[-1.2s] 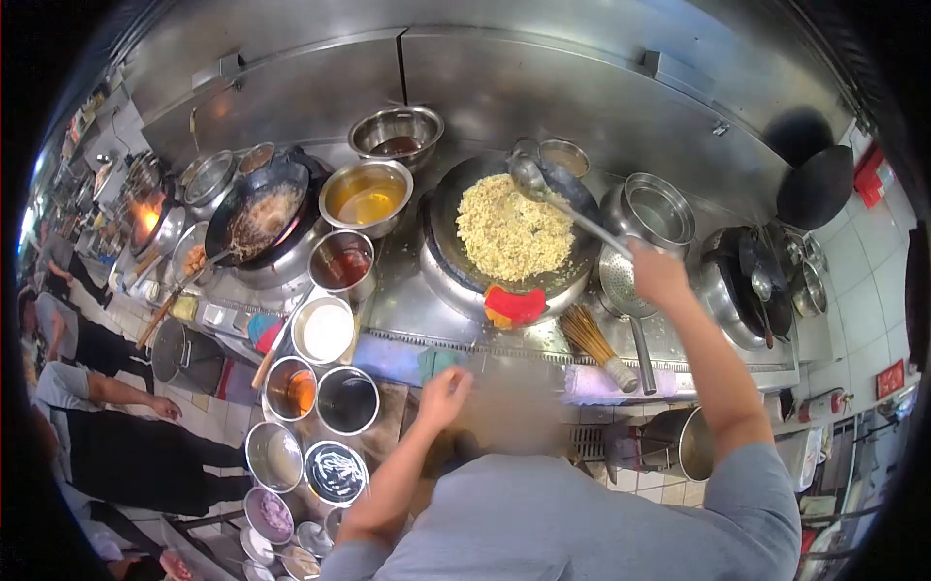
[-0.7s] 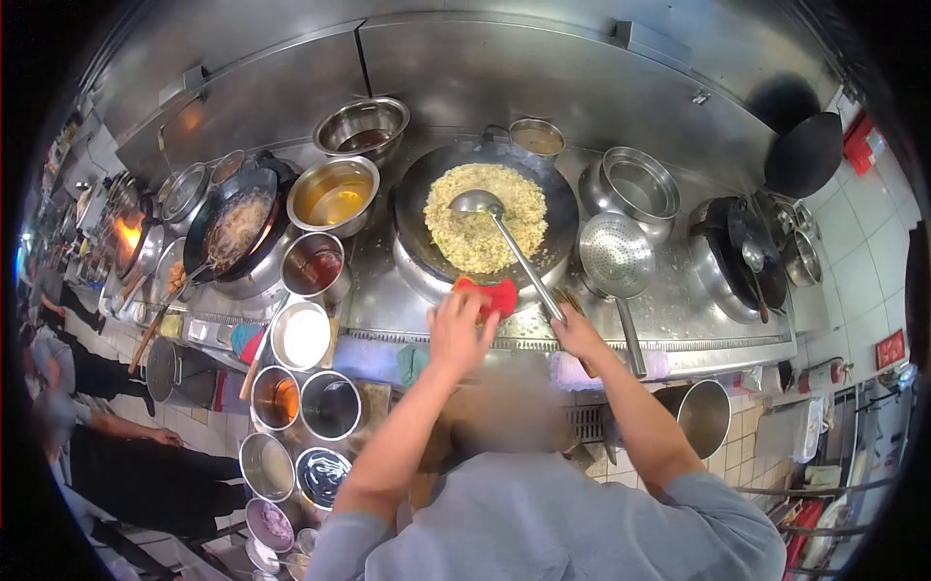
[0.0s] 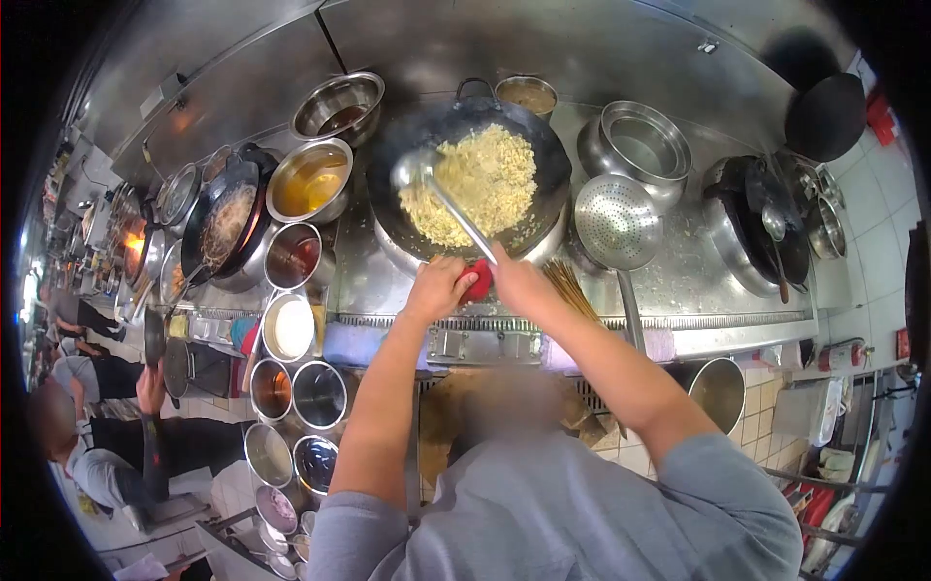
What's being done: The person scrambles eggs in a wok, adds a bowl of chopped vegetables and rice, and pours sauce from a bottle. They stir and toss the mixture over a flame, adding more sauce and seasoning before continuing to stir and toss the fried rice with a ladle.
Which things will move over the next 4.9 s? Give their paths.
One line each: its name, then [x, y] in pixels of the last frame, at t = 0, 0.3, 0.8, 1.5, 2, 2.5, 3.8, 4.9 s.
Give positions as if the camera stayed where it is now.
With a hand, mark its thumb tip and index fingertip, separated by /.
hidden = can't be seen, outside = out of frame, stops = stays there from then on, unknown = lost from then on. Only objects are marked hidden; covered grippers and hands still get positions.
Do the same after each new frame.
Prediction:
large black wok: [468, 182] [468, 184] [460, 180] [439, 232] [447, 197] [456, 221] [465, 178] [455, 222]
long steel ladle: [445, 200] [454, 175] [510, 188] [519, 314] [502, 299] [476, 213] [492, 246] [528, 307]
red and orange cloth: [474, 280] [477, 278] [478, 276] hidden hidden [508, 347] hidden hidden
egg fried rice: [471, 184] [471, 189] [460, 196] [429, 243] [438, 217] [445, 142] [456, 184] [437, 235]
left hand: [475, 277]/[463, 274] [483, 280]/[467, 278] [475, 278]/[464, 276] [505, 323]/[476, 323] [498, 310]/[480, 316] [509, 338]/[494, 330] [481, 278]/[471, 278] [507, 308]/[484, 308]
right hand: [502, 265]/[499, 256] [545, 221]/[527, 196] [557, 262]/[558, 241] [619, 410]/[593, 357] [579, 390]/[563, 337] [546, 326]/[537, 287] [558, 335]/[557, 311] [608, 381]/[584, 341]

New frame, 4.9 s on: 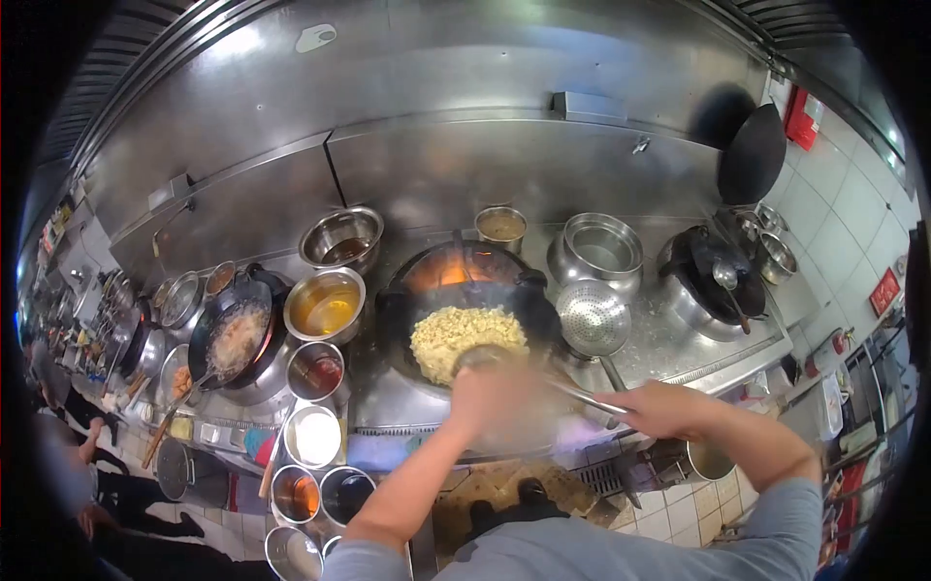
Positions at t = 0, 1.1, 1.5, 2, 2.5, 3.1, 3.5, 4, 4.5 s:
large black wok: [468, 334] [470, 308] [470, 308] [478, 305] [482, 303] [467, 302] [470, 300] [465, 325] [468, 339]
long steel ladle: [545, 381] [511, 290] [494, 332] [500, 326] [575, 311] [529, 328] [492, 344] [533, 381] [562, 429]
green cloth: hidden [418, 452] [431, 442] [468, 384] [471, 389] [465, 374] [462, 366] [461, 391] [459, 422]
egg fried rice: [467, 340] [470, 312] [479, 311] [489, 303] [496, 299] [466, 296] [468, 295] [460, 346] [464, 337]
left hand: [526, 390]/[506, 395] [477, 442]/[454, 421] [437, 451]/[412, 431] [443, 362]/[463, 370] [449, 371]/[475, 378] [469, 368]/[470, 369] [483, 359]/[488, 361] [488, 393]/[493, 395] [485, 402]/[493, 402]
right hand: [616, 417]/[591, 396] [562, 325]/[555, 311] [533, 374]/[524, 361] [550, 378]/[546, 363] [632, 349]/[619, 333] [576, 369]/[565, 347] [553, 398]/[547, 371] [592, 423]/[571, 394] [605, 462]/[580, 429]

